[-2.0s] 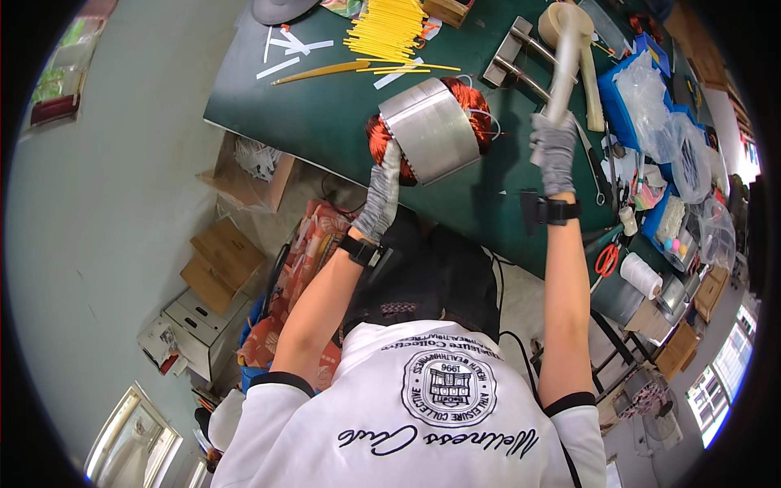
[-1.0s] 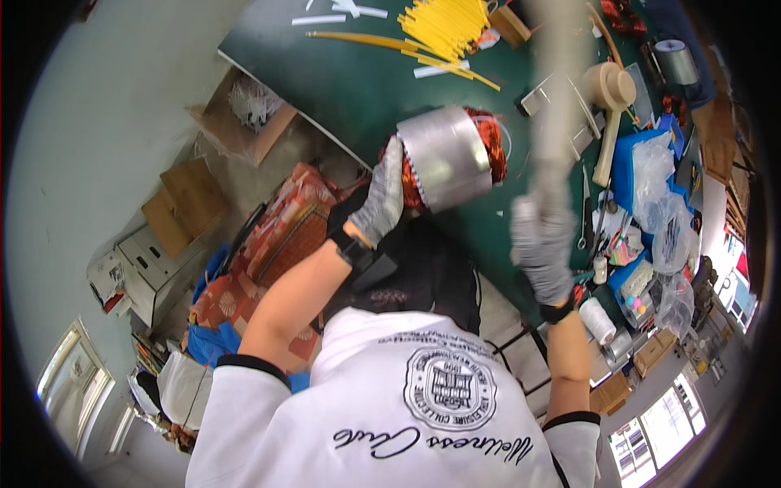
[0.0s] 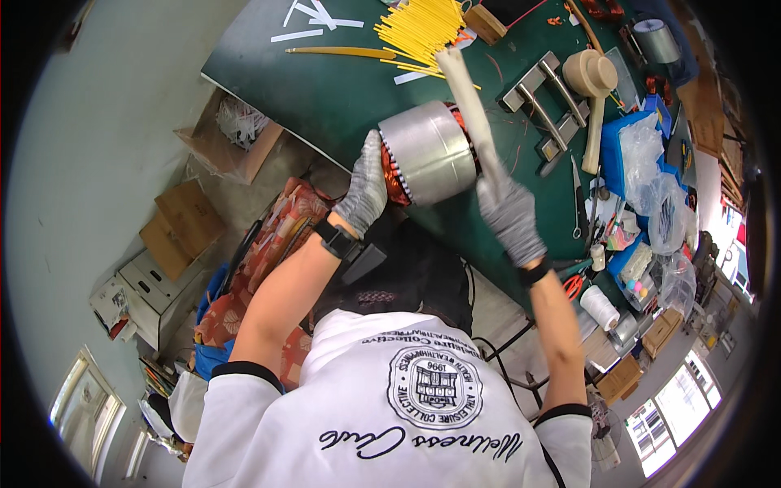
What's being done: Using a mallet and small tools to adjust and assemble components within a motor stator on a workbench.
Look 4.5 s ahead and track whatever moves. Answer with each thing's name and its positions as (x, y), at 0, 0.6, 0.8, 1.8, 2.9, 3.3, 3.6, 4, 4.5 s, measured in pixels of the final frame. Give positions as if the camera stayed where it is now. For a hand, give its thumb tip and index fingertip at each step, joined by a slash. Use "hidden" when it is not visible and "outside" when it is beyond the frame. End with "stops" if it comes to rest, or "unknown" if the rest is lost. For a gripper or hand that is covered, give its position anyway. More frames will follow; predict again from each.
steel motor stator with copper windings: (428, 152) (425, 143) (422, 140) (429, 167) (422, 132) (421, 140) (424, 136) (425, 122) (424, 104)
long off-white stick: (471, 117) (489, 100) (523, 87) (508, 120) (536, 73) (532, 65) (534, 81) (477, 83) (544, 77)
left hand: (371, 130)/(400, 132) (369, 115)/(399, 117) (366, 111)/(394, 113) (381, 157)/(399, 157) (367, 95)/(394, 106) (366, 102)/(395, 109) (367, 97)/(393, 104) (379, 94)/(393, 111) (372, 64)/(390, 76)
right hand: (483, 186)/(489, 150) (483, 171)/(489, 131) (499, 170)/(518, 134) (503, 163)/(522, 124) (521, 147)/(537, 115) (507, 149)/(524, 102) (495, 162)/(514, 119) (491, 151)/(496, 113) (498, 144)/(521, 113)

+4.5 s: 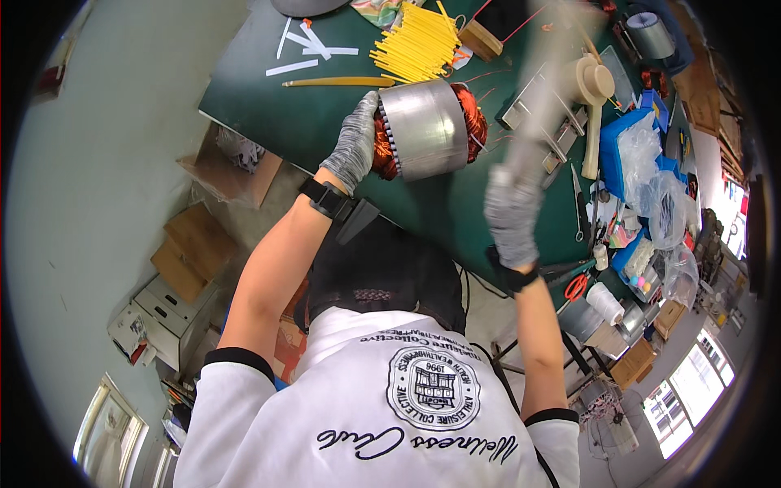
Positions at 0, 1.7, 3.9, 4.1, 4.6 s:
steel motor stator with copper windings: (426, 129) (504, 240) (506, 239) (503, 234) (503, 223)
long off-white stick: (543, 104) (566, 231) stops
round gray turntable disc: (310, 5) (310, 5) (420, 158) (434, 169) (446, 170)
left hand: (372, 92)/(391, 103) (493, 250)/(512, 237) (377, 129)/(377, 119) (402, 145)/(399, 134) (421, 182)/(404, 126)
right hand: (501, 170)/(522, 138) (538, 255)/(526, 245) (548, 263)/(542, 251) (538, 263)/(530, 250) (524, 244)/(520, 242)

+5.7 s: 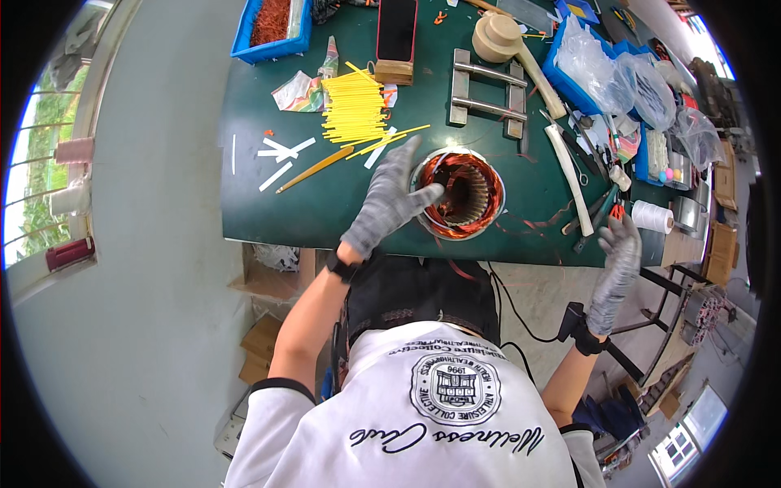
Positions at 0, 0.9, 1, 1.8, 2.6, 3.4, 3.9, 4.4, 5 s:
white mallet with green handle: (617, 182) (617, 182) (617, 182) (617, 182) (617, 182) (616, 182) (629, 152) (613, 160) (548, 146)
left hand: (432, 184)/(412, 139) (336, 160)/(357, 157) (336, 169)/(355, 164) (439, 192)/(434, 156) (445, 218)/(469, 183) (430, 207)/(427, 188) (428, 185)/(409, 155) (484, 220)/(488, 203) (462, 228)/(476, 222)
right hand: (623, 235)/(619, 216) (539, 163)/(519, 164) (519, 191)/(511, 174) (485, 232)/(476, 191) (570, 233)/(572, 231) (587, 211)/(601, 208) (620, 213)/(617, 204) (590, 221)/(586, 203) (585, 196)/(580, 187)

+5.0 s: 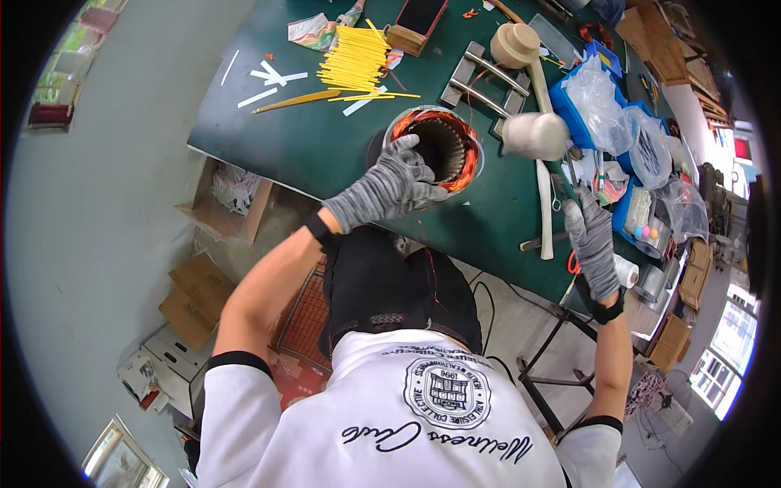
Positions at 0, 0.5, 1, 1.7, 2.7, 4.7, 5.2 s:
steel motor stator with copper windings: (433, 152) (427, 159) (441, 163) (419, 161) (431, 154) (434, 161) (436, 164)
white mallet with green handle: (539, 142) (507, 68) (511, 185) (383, 32) (505, 166) (459, 136) hidden
left hand: (425, 195)/(442, 195) (459, 209)/(458, 172) (444, 213)/(464, 196) (442, 213)/(445, 179) (396, 188)/(414, 186) (414, 144)/(421, 135) (405, 162)/(410, 154)
right hand: (563, 205)/(560, 198) (568, 182)/(574, 161) (537, 226)/(546, 217) (539, 161)/(538, 122) (542, 224)/(547, 220) (550, 217)/(538, 203) (608, 188)/(595, 159)

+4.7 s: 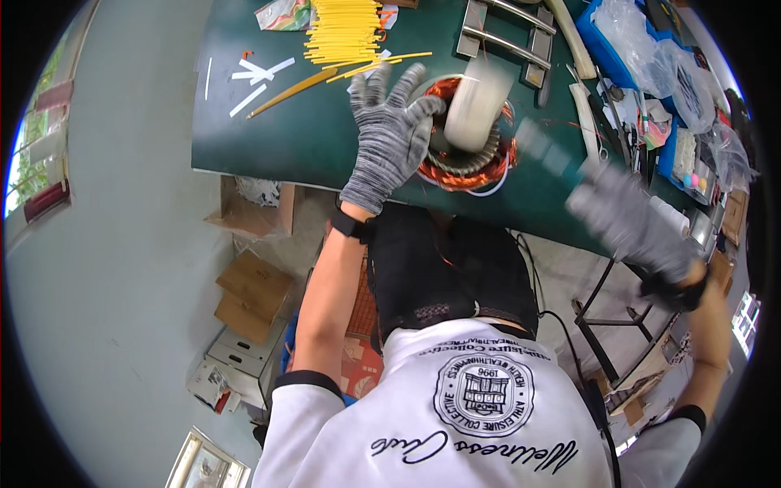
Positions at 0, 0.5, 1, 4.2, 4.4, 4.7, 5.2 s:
steel motor stator with copper windings: (461, 134) (463, 137) (460, 138) (455, 148) (469, 140) (450, 149) (464, 141)
white mallet with green handle: (488, 112) hidden hidden (491, 74) (488, 148) (492, 131) (499, 90)
left hand: (433, 120)/(439, 107) (427, 143)/(431, 131) (446, 153)/(446, 136) (429, 144)/(427, 126) (441, 126)/(447, 114) (421, 132)/(433, 122) (433, 159)/(430, 148)
right hand: (606, 199)/(590, 179) (666, 158)/(649, 121) (701, 133)/(688, 109) (625, 189)/(608, 150) (604, 206)/(603, 173) (641, 134)/(629, 95) unknown

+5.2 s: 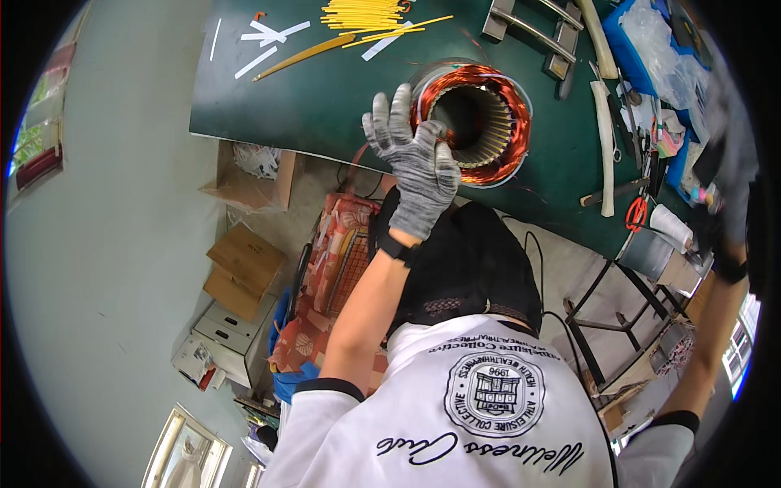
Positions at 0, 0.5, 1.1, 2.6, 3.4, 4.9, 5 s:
steel motor stator with copper windings: (471, 123) (452, 122) (456, 112) (452, 108) (445, 107) (456, 112) (458, 112)
white mallet with green handle: (513, 70) (523, 24) (499, 137) (559, 95) stops
left hand: (437, 140)/(434, 129) (421, 106)/(426, 101) (420, 94)/(432, 83) (333, 124)/(356, 113) (510, 150)/(526, 135) (447, 174)/(445, 132) (431, 179)/(432, 137)

